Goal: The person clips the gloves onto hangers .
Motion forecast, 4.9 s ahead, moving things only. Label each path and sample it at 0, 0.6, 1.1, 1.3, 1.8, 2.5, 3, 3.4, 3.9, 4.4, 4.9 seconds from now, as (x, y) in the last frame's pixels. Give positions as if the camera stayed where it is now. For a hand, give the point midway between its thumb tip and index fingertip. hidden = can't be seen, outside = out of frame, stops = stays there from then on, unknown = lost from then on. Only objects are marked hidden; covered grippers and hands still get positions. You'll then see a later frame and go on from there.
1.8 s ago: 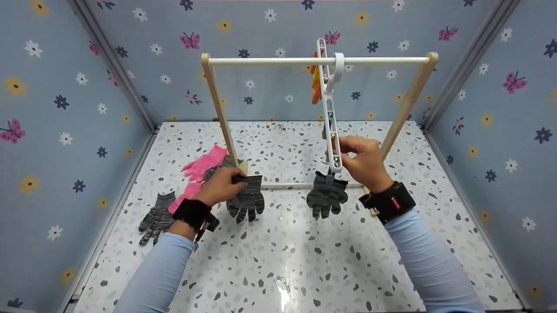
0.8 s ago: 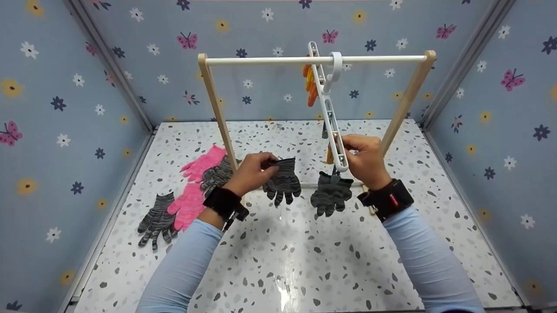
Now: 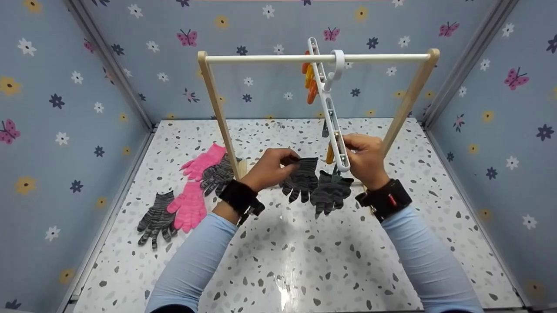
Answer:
grey knit glove: (300, 178) (309, 179) (313, 179) (314, 177) (314, 176) (314, 174) (316, 173) (317, 175) (317, 174) (318, 175) (325, 176)
left hand: (294, 162) (304, 163) (311, 162) (313, 159) (316, 156) (315, 157) (310, 157) (308, 157) (307, 158) (306, 158) (283, 154)
right hand: (326, 139) (326, 139) (327, 139) (326, 140) (325, 140) (321, 147) (330, 141) (328, 129) (316, 124) stops

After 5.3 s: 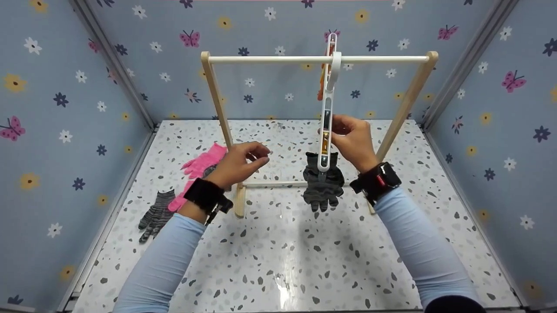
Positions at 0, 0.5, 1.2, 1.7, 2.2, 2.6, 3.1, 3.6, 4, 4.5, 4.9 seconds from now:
grey knit glove: (158, 215) (158, 215) (158, 215) (158, 215) (158, 215) (158, 215) (158, 215) (171, 213) stops
left hand: (263, 154) (238, 157) (206, 161) (184, 166) (173, 174) (167, 180) (161, 189) (156, 200) (156, 198) (156, 198) (156, 193)

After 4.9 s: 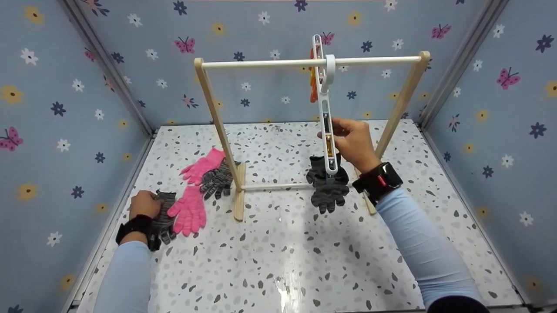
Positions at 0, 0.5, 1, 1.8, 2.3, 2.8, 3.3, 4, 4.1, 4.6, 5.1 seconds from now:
grey knit glove: (163, 218) (166, 209) (177, 195) (204, 181) (218, 181) (228, 179) (240, 176) (257, 169) (260, 166) (273, 164) (284, 163)
left hand: (155, 199) (157, 188) (169, 174) (195, 163) (211, 165) (222, 165) (234, 160) (250, 155) (254, 153) (267, 150) (277, 150)

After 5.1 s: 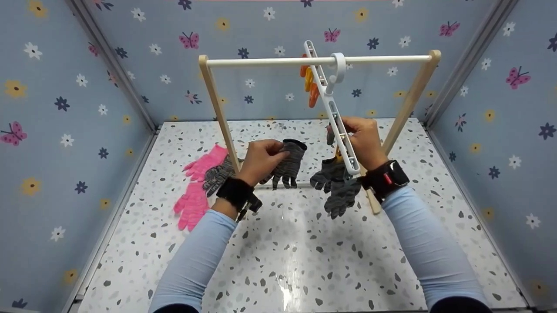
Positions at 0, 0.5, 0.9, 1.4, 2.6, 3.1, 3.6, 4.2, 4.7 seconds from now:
grey knit glove: (289, 162) (297, 160) (307, 160) (314, 160) (316, 157) (319, 156) (320, 155) (319, 157) (323, 158)
left hand: (282, 148) (290, 146) (300, 146) (305, 147) (312, 143) (314, 144) (313, 145) (311, 146) (318, 147)
right hand: (322, 124) (321, 123) (322, 123) (322, 122) (322, 123) (322, 128) (327, 127) (340, 117) (333, 117)

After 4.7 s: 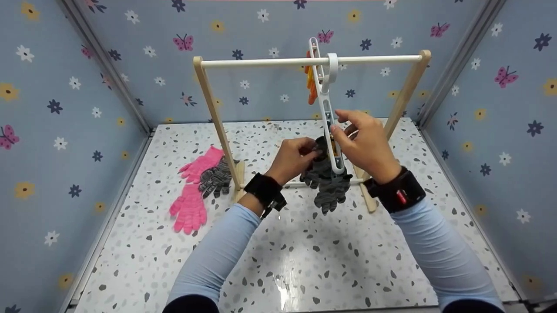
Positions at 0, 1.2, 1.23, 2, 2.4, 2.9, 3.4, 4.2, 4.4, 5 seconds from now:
grey knit glove: (331, 193) (346, 188) (346, 188) (359, 186) (363, 184) (370, 175) (374, 166) (376, 155) (375, 151) (371, 142)
grey knit glove: (321, 174) (330, 173) (331, 173) (340, 171) (342, 170) (349, 164) (352, 157) (354, 147) (354, 142) (355, 135)
grey knit glove: (319, 157) (321, 153) (321, 153) (326, 155) (328, 156) (331, 157) (329, 155) (331, 151) (333, 148) (335, 144)
left hand: (313, 147) (295, 117) (294, 114) (284, 76) (283, 71) (278, 85) (271, 103) (264, 109) (265, 109) (264, 118)
right hand: (327, 117) (334, 124) (334, 124) (344, 122) (346, 120) (348, 118) (352, 113) (357, 99) (356, 96) (354, 89)

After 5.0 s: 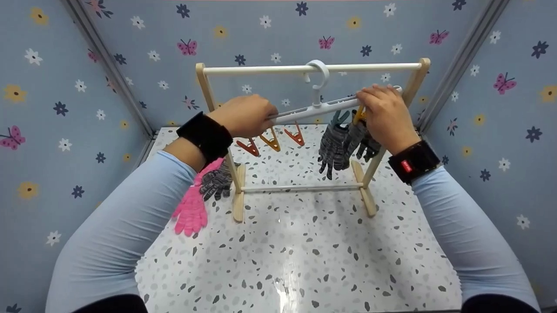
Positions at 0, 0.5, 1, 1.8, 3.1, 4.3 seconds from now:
grey knit glove: (369, 146) (367, 143) (366, 127) (364, 100) hidden hidden
grey knit glove: (354, 139) (355, 135) (352, 132) (352, 107) hidden hidden
grey knit glove: (334, 148) (337, 144) (335, 139) (329, 136) (342, 112) (326, 107)
left hand: (265, 121) (272, 127) (276, 129) (280, 134) (293, 139) (273, 130)
right hand: (354, 95) (352, 91) (345, 99) (326, 119) (302, 131) (304, 131)

